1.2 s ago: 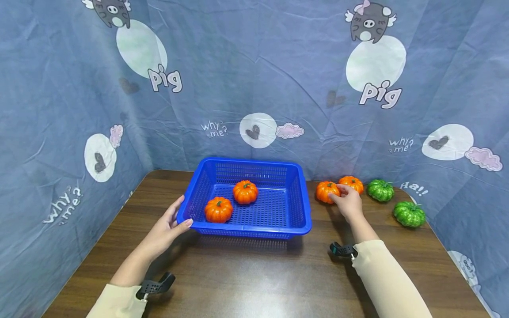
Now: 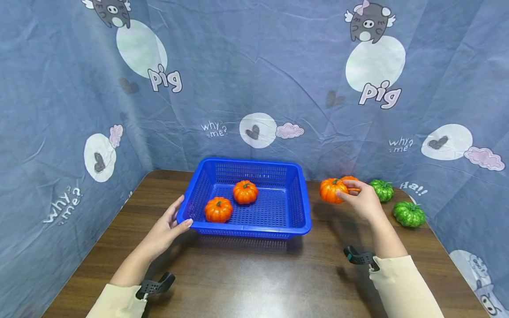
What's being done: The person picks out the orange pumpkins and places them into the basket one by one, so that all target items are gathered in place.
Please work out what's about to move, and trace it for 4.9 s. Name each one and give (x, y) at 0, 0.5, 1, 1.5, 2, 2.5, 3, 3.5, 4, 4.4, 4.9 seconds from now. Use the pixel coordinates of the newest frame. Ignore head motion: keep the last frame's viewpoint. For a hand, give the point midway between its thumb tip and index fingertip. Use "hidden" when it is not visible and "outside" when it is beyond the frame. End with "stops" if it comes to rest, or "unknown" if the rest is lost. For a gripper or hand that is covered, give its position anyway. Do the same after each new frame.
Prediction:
small orange pumpkin: (333, 191) (332, 188) (320, 187) (306, 187) (292, 191) (279, 195) (270, 203) (264, 209) (262, 211) stops
right hand: (331, 187) (330, 184) (320, 182) (304, 182) (290, 185) (276, 189) (266, 197) (258, 203) (256, 205) stops

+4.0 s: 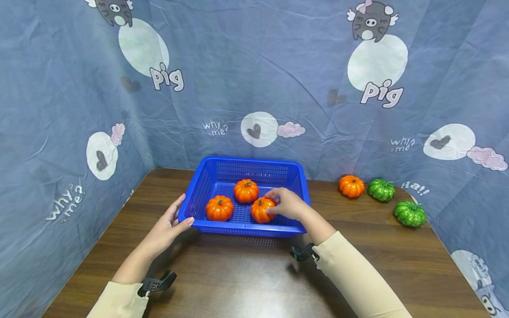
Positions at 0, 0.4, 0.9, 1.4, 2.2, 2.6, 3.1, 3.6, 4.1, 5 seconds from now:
right hand: (257, 204) (259, 207) (258, 207) (258, 208) (270, 195) (283, 190) (300, 190) (318, 190) (334, 188) (349, 185)

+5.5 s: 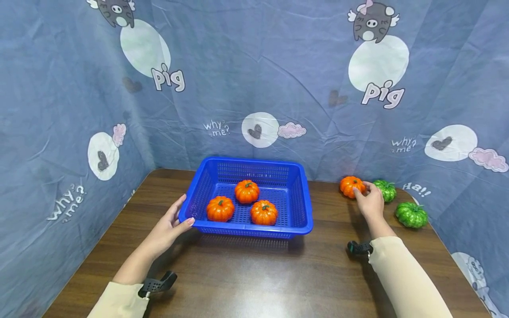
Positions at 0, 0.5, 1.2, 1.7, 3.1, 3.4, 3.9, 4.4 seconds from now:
small orange pumpkin: (352, 186) (351, 187) (351, 186) (350, 186) (348, 193) (346, 194) (346, 194) (339, 191)
right hand: (351, 185) (350, 185) (348, 185) (347, 184) (344, 189) (343, 191) (342, 192) (337, 189)

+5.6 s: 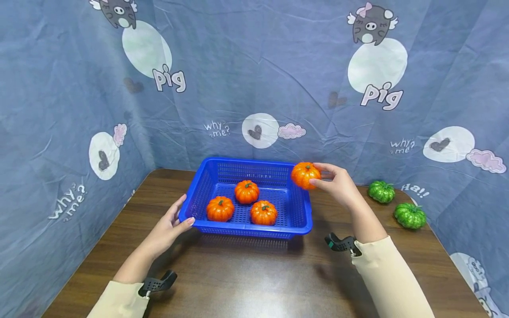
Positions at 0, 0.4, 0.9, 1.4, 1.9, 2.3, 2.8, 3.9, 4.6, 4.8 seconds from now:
small orange pumpkin: (306, 176) (296, 175) (285, 178) (278, 181) (273, 185) (273, 188) (271, 190) stops
right hand: (303, 172) (292, 171) (280, 173) (273, 176) (267, 180) (267, 182) (264, 185) (265, 189) (272, 182) (274, 183)

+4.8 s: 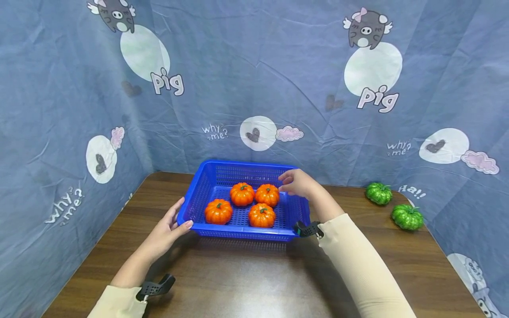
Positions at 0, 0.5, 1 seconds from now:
right hand: (272, 185) (274, 187) (283, 189)

